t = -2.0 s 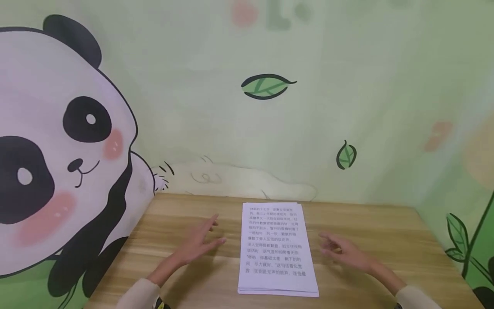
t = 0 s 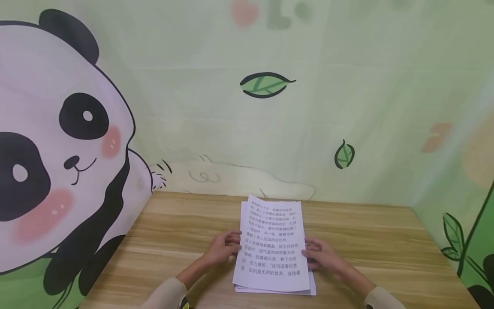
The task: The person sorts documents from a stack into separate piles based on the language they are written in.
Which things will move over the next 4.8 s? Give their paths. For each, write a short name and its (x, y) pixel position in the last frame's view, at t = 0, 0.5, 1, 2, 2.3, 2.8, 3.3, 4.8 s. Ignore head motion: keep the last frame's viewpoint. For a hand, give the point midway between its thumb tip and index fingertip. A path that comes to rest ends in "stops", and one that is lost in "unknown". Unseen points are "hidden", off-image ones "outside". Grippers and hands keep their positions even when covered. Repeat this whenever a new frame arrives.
white sheet with Chinese text: (272, 241) (275, 241) (264, 239) (218, 233) (209, 233) (200, 234) stops
left hand: (240, 233) (239, 235) (229, 233) (188, 226) (180, 229) (172, 231) (167, 225) (240, 240)
right hand: (296, 239) (298, 238) (292, 237) (247, 227) (239, 229) (232, 238) (233, 237) (301, 240)

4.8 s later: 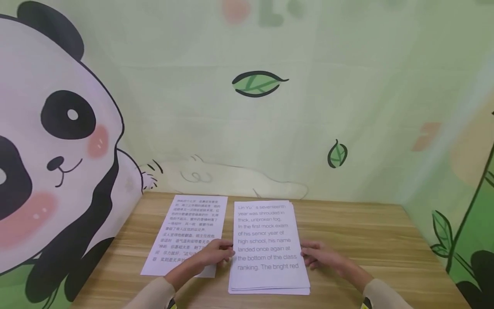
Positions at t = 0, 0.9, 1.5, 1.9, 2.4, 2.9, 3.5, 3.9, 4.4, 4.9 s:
white sheet with English text: (267, 243) (266, 242) (267, 243) (267, 242) (270, 240) (280, 240) (306, 236) (328, 234) (344, 237) (346, 242)
left hand: (233, 240) (232, 239) (234, 241) (234, 240) (234, 240) (246, 243) (269, 239) (291, 236) (304, 232) (304, 237)
right hand: (294, 239) (292, 239) (294, 240) (292, 238) (294, 240) (304, 240) (328, 238) (347, 236) (362, 235) (363, 236)

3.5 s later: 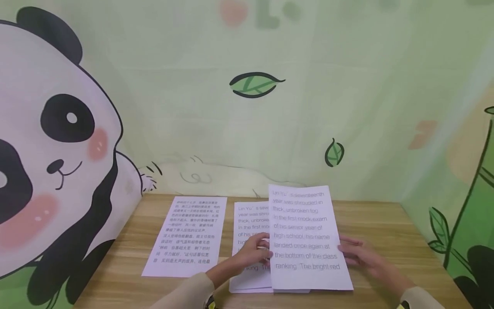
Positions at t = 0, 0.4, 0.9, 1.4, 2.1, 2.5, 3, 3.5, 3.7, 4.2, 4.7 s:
white sheet with English text: (305, 234) (327, 232) (343, 235) (345, 239) stops
left hand: (269, 239) (290, 235) (304, 231) (304, 236) (309, 236) (302, 233) (277, 228) (237, 228) (228, 230) (230, 238) (232, 240)
right hand: (327, 236) (346, 234) (360, 233) (362, 234) (367, 235) (370, 234) (352, 229) (327, 232) (319, 234) (303, 239) (297, 246)

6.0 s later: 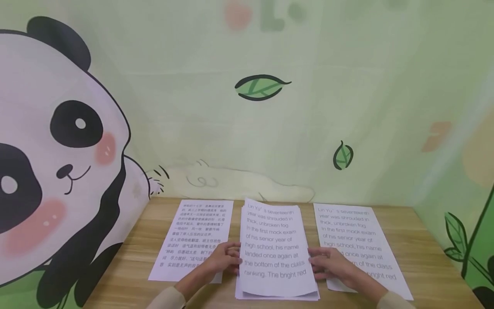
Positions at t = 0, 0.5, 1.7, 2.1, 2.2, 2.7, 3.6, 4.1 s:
white sheet with English text: (274, 248) (276, 241) (314, 233) (335, 230) (341, 230) (355, 237) (357, 247) (355, 245)
left hand: (239, 246) (240, 242) (275, 235) (295, 232) (301, 232) (313, 233) (314, 238) (305, 231)
right hand: (301, 247) (303, 240) (340, 240) (359, 238) (368, 238) (375, 236) (380, 244) (384, 241)

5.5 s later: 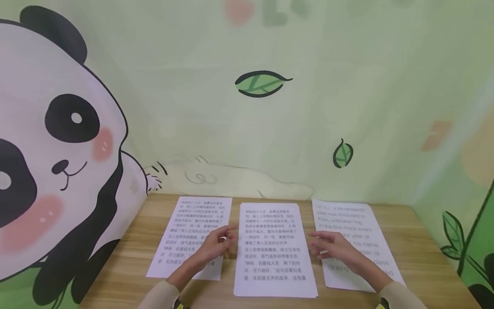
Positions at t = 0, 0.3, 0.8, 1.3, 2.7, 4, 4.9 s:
white sheet with Chinese text: (272, 245) (272, 245) (272, 245) (271, 245) (273, 245) (241, 232) (201, 231)
left hand: (235, 227) (236, 233) (239, 245) (240, 243) (238, 238) (209, 224) (173, 225)
right hand: (303, 231) (303, 236) (300, 243) (299, 243) (298, 240) (270, 232) (230, 226)

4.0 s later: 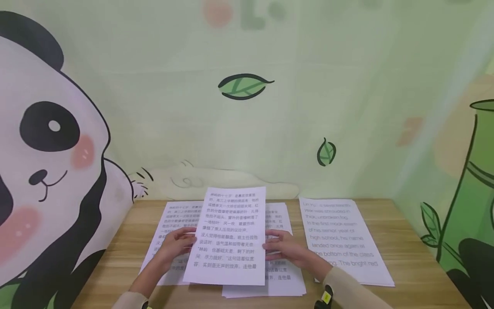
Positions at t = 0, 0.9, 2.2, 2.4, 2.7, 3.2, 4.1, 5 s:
white sheet with Chinese text: (230, 234) (190, 236) (184, 239) stops
left hand: (198, 227) (161, 231) (188, 231) (203, 235) (218, 241) (227, 246) (229, 242) (226, 240)
right hand: (259, 232) (220, 228) (261, 233) (276, 235) (291, 238) (290, 243) (287, 236) (289, 237)

